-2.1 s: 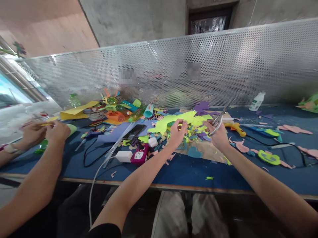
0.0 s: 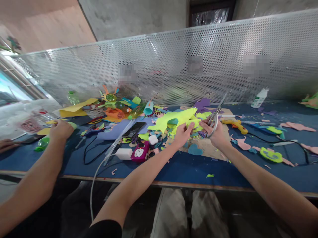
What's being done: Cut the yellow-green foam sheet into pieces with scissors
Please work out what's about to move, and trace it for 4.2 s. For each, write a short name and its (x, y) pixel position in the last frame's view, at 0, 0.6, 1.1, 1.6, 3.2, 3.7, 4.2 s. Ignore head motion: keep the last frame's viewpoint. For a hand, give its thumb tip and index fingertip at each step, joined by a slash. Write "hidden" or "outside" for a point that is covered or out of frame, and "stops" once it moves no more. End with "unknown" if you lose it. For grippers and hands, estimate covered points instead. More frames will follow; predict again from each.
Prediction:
metal scissors: (217, 114) (214, 115) (196, 128) (194, 130) (195, 128) (196, 128) hidden
small yellow-green foam piece: (194, 124) (192, 124) (177, 118) (178, 118) (183, 120) (182, 118) (180, 118)
left hand: (195, 122)/(190, 133) (198, 127)/(195, 134) (178, 116)/(180, 125) (181, 117)/(181, 128) (189, 121)/(187, 132) (187, 118)/(183, 131) (176, 113)/(177, 121)
right hand: (200, 123)/(207, 121) (198, 125)/(204, 121) (192, 133)/(196, 135) (190, 135)/(194, 138) (192, 133)/(196, 138) (191, 133)/(195, 134) unknown

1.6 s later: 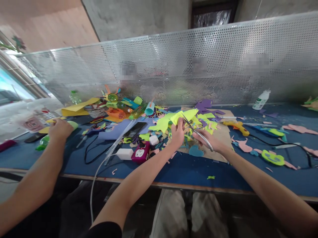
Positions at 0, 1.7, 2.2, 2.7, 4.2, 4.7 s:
left hand: (182, 117)/(182, 129) (190, 122)/(188, 133) (189, 119)/(185, 132) (177, 114)/(178, 122) (189, 121)/(187, 131) (188, 121)/(186, 131)

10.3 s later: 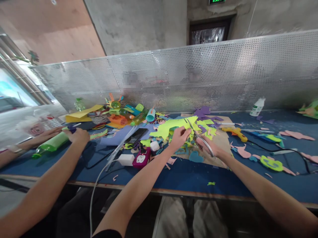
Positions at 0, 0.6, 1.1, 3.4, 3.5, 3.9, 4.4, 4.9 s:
left hand: (192, 129)/(185, 136) (190, 128)/(184, 134) (191, 127)/(185, 134) (190, 126)/(188, 131) stops

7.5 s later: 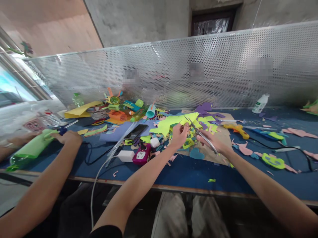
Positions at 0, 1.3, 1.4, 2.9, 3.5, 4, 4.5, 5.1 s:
metal scissors: (198, 132) (206, 129) (207, 129) (207, 125) (207, 123) (209, 126) (211, 128) (214, 124)
small yellow-green foam piece: (185, 124) (194, 133) (194, 133) (197, 125) (197, 125) (196, 126) (198, 128) (198, 129)
left hand: (189, 123)/(184, 133) (196, 136)/(189, 140) (196, 137)/(189, 140) (198, 131)/(195, 128) (196, 128)/(194, 131) (197, 130)/(194, 132) (199, 134)/(197, 137) (200, 133)/(198, 123)

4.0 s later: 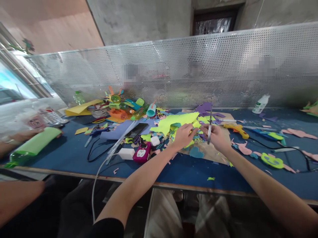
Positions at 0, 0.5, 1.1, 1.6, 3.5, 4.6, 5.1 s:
metal scissors: (209, 125) (211, 128) (214, 124) (211, 127) (217, 126) (217, 126) (218, 129)
small yellow-green foam piece: (196, 125) (198, 127) (198, 128) (198, 126) (209, 149) (210, 149) (204, 134)
left hand: (198, 129)/(194, 131) (199, 133)/(197, 136) (200, 132)/(199, 122) (198, 129)/(198, 127) (209, 145)/(207, 144) (211, 148)/(211, 147) (203, 134)/(202, 134)

